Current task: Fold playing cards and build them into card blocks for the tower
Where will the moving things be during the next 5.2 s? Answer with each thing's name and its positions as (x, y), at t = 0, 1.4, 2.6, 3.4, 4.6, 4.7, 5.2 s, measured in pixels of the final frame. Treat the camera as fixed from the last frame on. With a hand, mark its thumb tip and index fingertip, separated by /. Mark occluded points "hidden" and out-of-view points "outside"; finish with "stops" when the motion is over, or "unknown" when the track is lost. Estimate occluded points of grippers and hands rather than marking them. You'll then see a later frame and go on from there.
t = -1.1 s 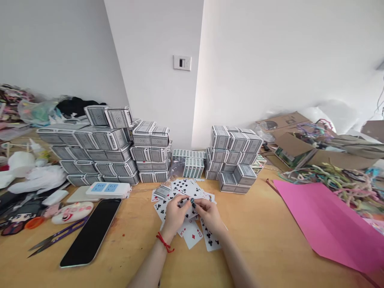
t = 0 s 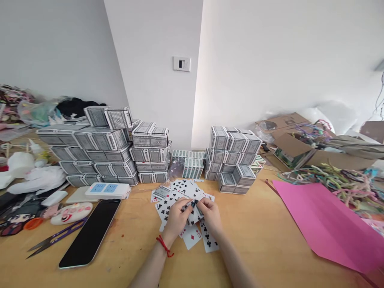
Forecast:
left hand: (192, 204)/(197, 202) (186, 203)/(189, 192) (188, 205)/(192, 203) (187, 205)/(192, 201) (185, 204)/(190, 192) (185, 204)/(190, 192) (190, 202)/(191, 195)
right hand: (197, 202)/(200, 210) (195, 201)/(195, 203) (196, 204)/(195, 206) (196, 205)/(194, 204) (199, 198)/(197, 200) (200, 198)/(198, 201) (205, 196)/(202, 198)

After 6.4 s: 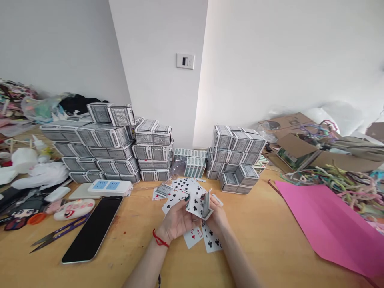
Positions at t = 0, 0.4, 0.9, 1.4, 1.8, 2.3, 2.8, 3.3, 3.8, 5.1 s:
left hand: (189, 200)/(197, 203) (190, 200)/(195, 198) (195, 208)/(195, 207) (194, 211)/(201, 204) (192, 211)/(194, 213) (191, 212)/(192, 215) (193, 208)/(195, 210) (195, 211)/(194, 215) (196, 212)/(198, 213) (189, 195)/(190, 191)
right hand: (205, 197)/(203, 197) (213, 194)/(213, 194) (203, 198)/(205, 199) (200, 199)/(203, 202) (201, 199)/(203, 191) (197, 203)/(200, 192) (196, 204)/(197, 193) (197, 200)/(194, 195) (198, 200)/(194, 194) (198, 202)/(201, 190)

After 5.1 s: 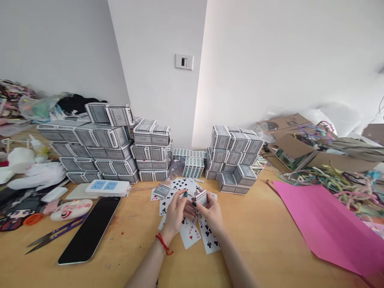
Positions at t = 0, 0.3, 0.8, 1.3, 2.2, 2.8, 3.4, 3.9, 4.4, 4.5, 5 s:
folded interlocked playing card piece: (200, 199) (198, 199) (196, 199) (199, 203) (197, 202) (196, 202) (194, 199) (193, 199) (193, 200) (193, 203) (196, 206)
left hand: (187, 196)/(188, 192) (192, 199)/(196, 200) (194, 204)/(197, 200) (201, 216)/(201, 197) (195, 212)/(196, 192) (192, 212)/(196, 193) (189, 207)/(192, 190) (188, 206)/(191, 189) (188, 205)/(190, 188) (187, 199)/(188, 194) (195, 203)/(193, 204)
right hand: (195, 202)/(199, 190) (193, 208)/(197, 191) (194, 205)/(198, 190) (201, 203)/(199, 190) (202, 197)/(197, 191) (200, 198)/(195, 198) (202, 198)/(196, 204) (197, 204)/(194, 200) (199, 200)/(200, 200) (199, 199)/(200, 202) (201, 197)/(199, 209)

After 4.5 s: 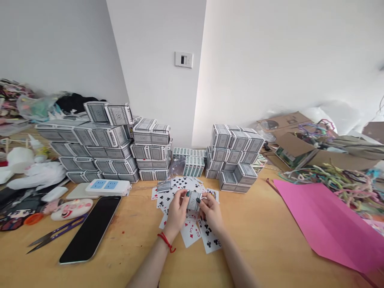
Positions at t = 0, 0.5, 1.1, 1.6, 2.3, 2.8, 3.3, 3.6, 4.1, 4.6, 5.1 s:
folded interlocked playing card piece: (194, 202) (196, 205) (195, 207) (197, 204) (210, 185) stops
left hand: (187, 198)/(189, 193) (195, 202)/(193, 203) (194, 201)/(188, 210) (194, 201)/(193, 209) (189, 201)/(193, 195) (189, 202)/(194, 199) (189, 203)/(194, 200) (187, 200)/(191, 197) (185, 204)/(183, 192) (188, 203)/(193, 199) (180, 198)/(181, 192)
right hand: (199, 198)/(200, 201) (201, 196)/(200, 208) (201, 197)/(201, 213) (204, 194)/(198, 202) (216, 190)/(213, 187) (208, 197)/(205, 191) (209, 196)/(213, 193) (196, 206)/(202, 196) (198, 204)/(201, 191) (204, 199)/(200, 195) (202, 199)/(199, 197)

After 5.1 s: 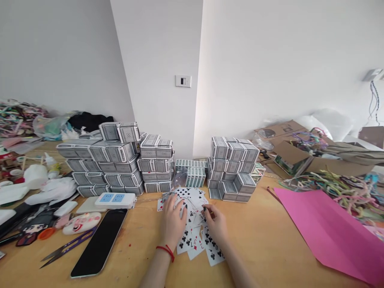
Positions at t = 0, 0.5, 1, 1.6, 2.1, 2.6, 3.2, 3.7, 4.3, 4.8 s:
folded interlocked playing card piece: (167, 197) (163, 200) (162, 200) (168, 202) (196, 205) (194, 215) (190, 213) (215, 193) stops
left hand: (184, 210)/(185, 203) (180, 209)/(173, 200) (175, 210)/(169, 202) (167, 206)/(167, 202) (192, 214)/(193, 209) (188, 211)/(187, 220) (183, 205)/(184, 216) (186, 206)/(189, 211) (187, 208)/(191, 215) (182, 206)/(185, 211)
right hand: (205, 210)/(202, 208) (205, 211)/(201, 209) (205, 211)/(201, 210) (204, 210)/(201, 210) (200, 211)/(202, 201) (199, 222)/(197, 216) (195, 213)/(196, 218) (220, 199)/(221, 198) (205, 211)/(206, 199) (208, 207)/(205, 201)

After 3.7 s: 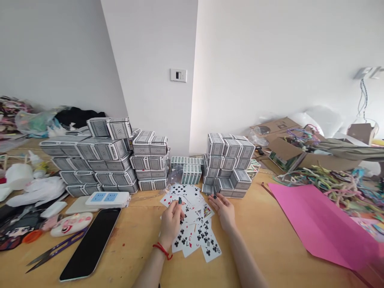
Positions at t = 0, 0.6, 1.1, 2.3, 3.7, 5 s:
unfolded black-suit playing cards: hidden hidden hidden (183, 217) (182, 216) (191, 209)
left hand: (180, 204)/(184, 209) (182, 206)/(186, 212) (177, 204)/(180, 209) (175, 208)/(179, 203) (169, 202)/(170, 214) (185, 207)/(181, 213)
right hand: (216, 196)/(216, 195) (200, 207)/(201, 195) (203, 204)/(200, 198) (185, 229)/(187, 204) (188, 213)/(185, 205) (196, 206)/(195, 205)

